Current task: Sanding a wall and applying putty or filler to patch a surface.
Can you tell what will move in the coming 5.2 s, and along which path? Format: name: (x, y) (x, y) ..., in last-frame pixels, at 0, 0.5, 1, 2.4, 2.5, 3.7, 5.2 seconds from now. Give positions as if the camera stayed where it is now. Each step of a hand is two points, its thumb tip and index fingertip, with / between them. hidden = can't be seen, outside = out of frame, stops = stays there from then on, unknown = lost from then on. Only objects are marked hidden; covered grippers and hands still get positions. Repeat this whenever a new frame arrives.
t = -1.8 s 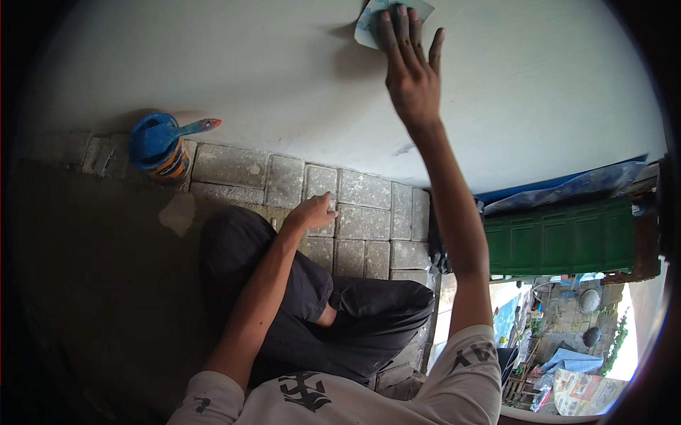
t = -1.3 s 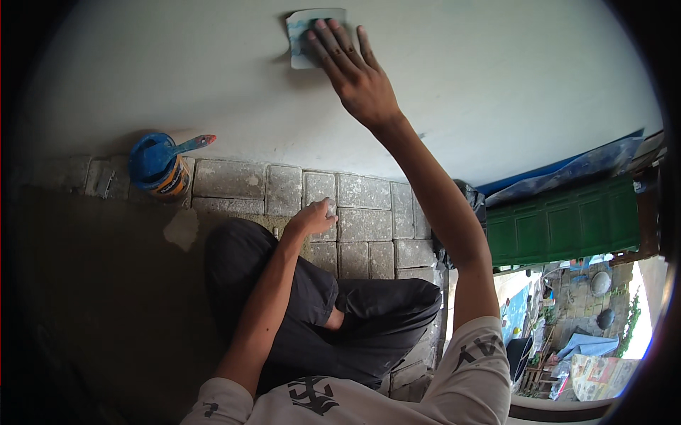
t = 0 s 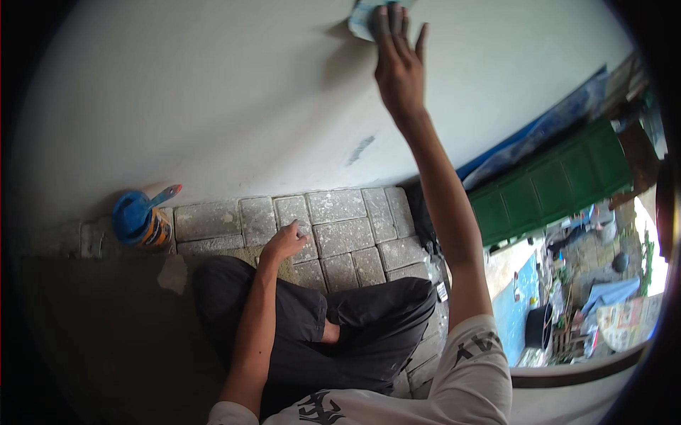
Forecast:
reddish-brown sandpaper with pale blue backing: (371, 18) (326, 211) (301, 237) (294, 236) (294, 236) (301, 238) (228, 190)
left hand: (307, 238)/(299, 226) (291, 225)/(289, 218) (297, 232)/(293, 225) (288, 235)/(281, 229) (289, 235)/(282, 229) (295, 233)/(288, 225) (218, 184)/(220, 179)
right hand: (367, 56)/(353, 23) (322, 217)/(318, 213) (316, 239)/(303, 239) (308, 240)/(303, 238) (307, 240)/(302, 238) (314, 240)/(306, 241) (316, 240)/(307, 243)

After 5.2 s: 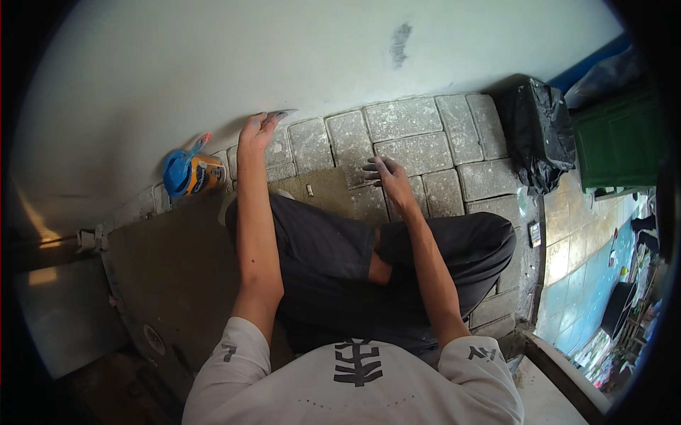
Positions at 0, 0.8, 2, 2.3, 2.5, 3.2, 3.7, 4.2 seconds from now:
left hand: (263, 112)/(267, 106) (264, 111)/(268, 108) (271, 111)/(276, 109) (267, 111)/(273, 110) (274, 112)/(276, 110) (278, 107)/(280, 107) stops
right hand: (377, 159)/(369, 162) (374, 161)/(368, 164) (376, 164)/(369, 167) (375, 163)/(369, 166) (375, 161)/(369, 164) (369, 166)/(367, 167) stops

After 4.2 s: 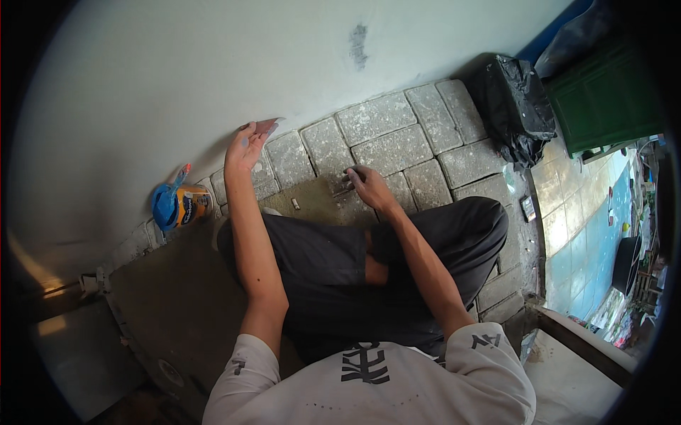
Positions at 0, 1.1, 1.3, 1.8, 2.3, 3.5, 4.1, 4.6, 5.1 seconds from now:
reddish-brown sandpaper with pale blue backing: (264, 126) (260, 125) (256, 132) (257, 129) (243, 131) (256, 129) (200, 141) (203, 146) (186, 175)
left hand: (250, 123)/(255, 122) (251, 119)/(255, 117) (250, 124)/(255, 121) (248, 122)/(256, 120) (230, 124)/(239, 121) (241, 128)/(248, 125) (218, 126)/(218, 127) (202, 144)/(204, 141) (203, 167)/(211, 165)
right hand: (350, 172)/(348, 174) (342, 170)/(344, 169) (340, 169)/(341, 168) (341, 169)/(342, 168) (334, 171)/(335, 169) (349, 167)/(350, 168) (353, 173)/(354, 170) stops

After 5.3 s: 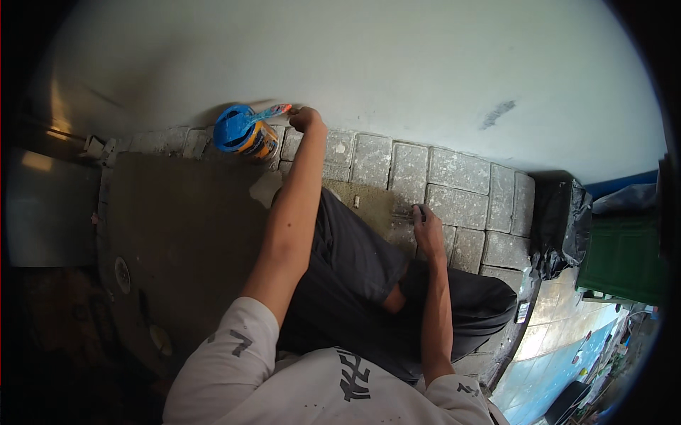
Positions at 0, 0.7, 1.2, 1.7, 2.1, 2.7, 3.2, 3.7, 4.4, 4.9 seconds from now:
reddish-brown sandpaper with pale blue backing: (295, 110) (299, 114) (306, 114) (299, 115) (296, 117) (316, 111) (299, 115) (296, 110) (302, 114) (315, 117)
left hand: (294, 113)/(300, 116) (298, 114)/(302, 113) (301, 112)/(304, 111) (298, 117)/(301, 115) (297, 118)/(300, 117) (315, 109)/(322, 108) (298, 115)/(302, 114) (297, 111)/(299, 110) (299, 113)/(303, 112) (312, 116)/(315, 115)

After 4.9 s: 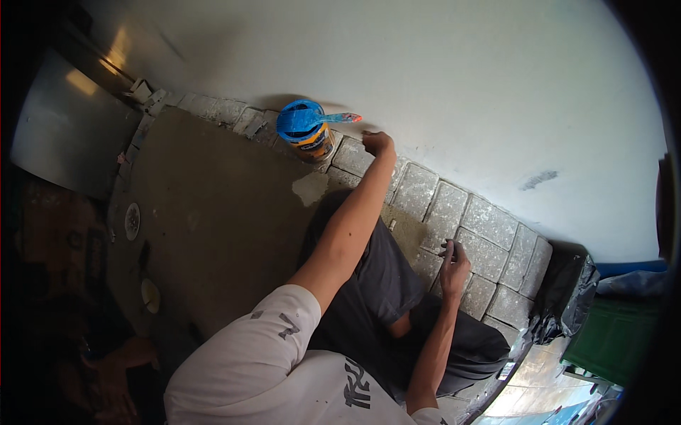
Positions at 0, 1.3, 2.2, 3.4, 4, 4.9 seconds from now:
reddish-brown sandpaper with pale blue backing: (369, 134) (369, 135) (375, 131) (369, 136) (374, 137) (410, 159)
left hand: (368, 132)/(370, 132) (365, 135)/(369, 135) (364, 128)/(373, 132) (368, 135)/(369, 134) (373, 136)/(377, 139) (409, 149)/(410, 151)

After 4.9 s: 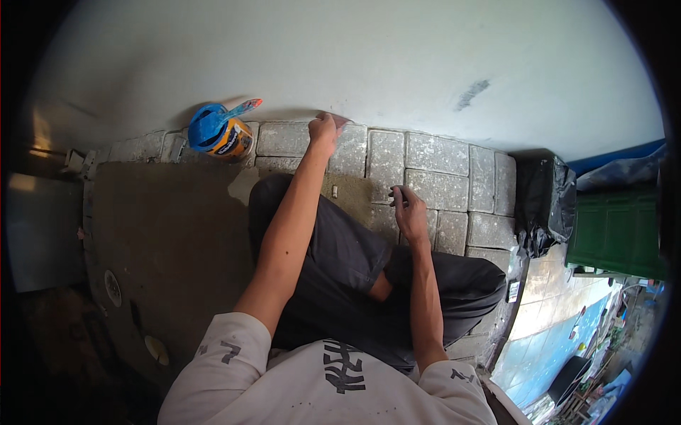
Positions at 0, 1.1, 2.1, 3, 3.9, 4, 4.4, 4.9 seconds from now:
reddish-brown sandpaper with pale blue backing: (334, 122) (408, 185) (413, 181) (413, 182) (411, 177) (413, 180) (404, 175) (408, 174)
small gray cigarette pack: (177, 148) (177, 148) (144, 161) (145, 158) (182, 145) (182, 145) hidden hidden
left hand: (329, 113)/(332, 114) (174, 161)/(165, 161) (132, 169)/(153, 158) (157, 159)/(136, 161) (405, 177)/(400, 164) (408, 175)/(403, 163) (396, 172)/(392, 166) (393, 169)/(386, 165)
right hand: (398, 192)/(397, 191) (422, 193)/(419, 195) (429, 191)/(425, 193) (428, 190)/(422, 193) (426, 186)/(421, 189) (426, 187)/(420, 189) (421, 183)/(413, 187) (419, 181)/(413, 180)

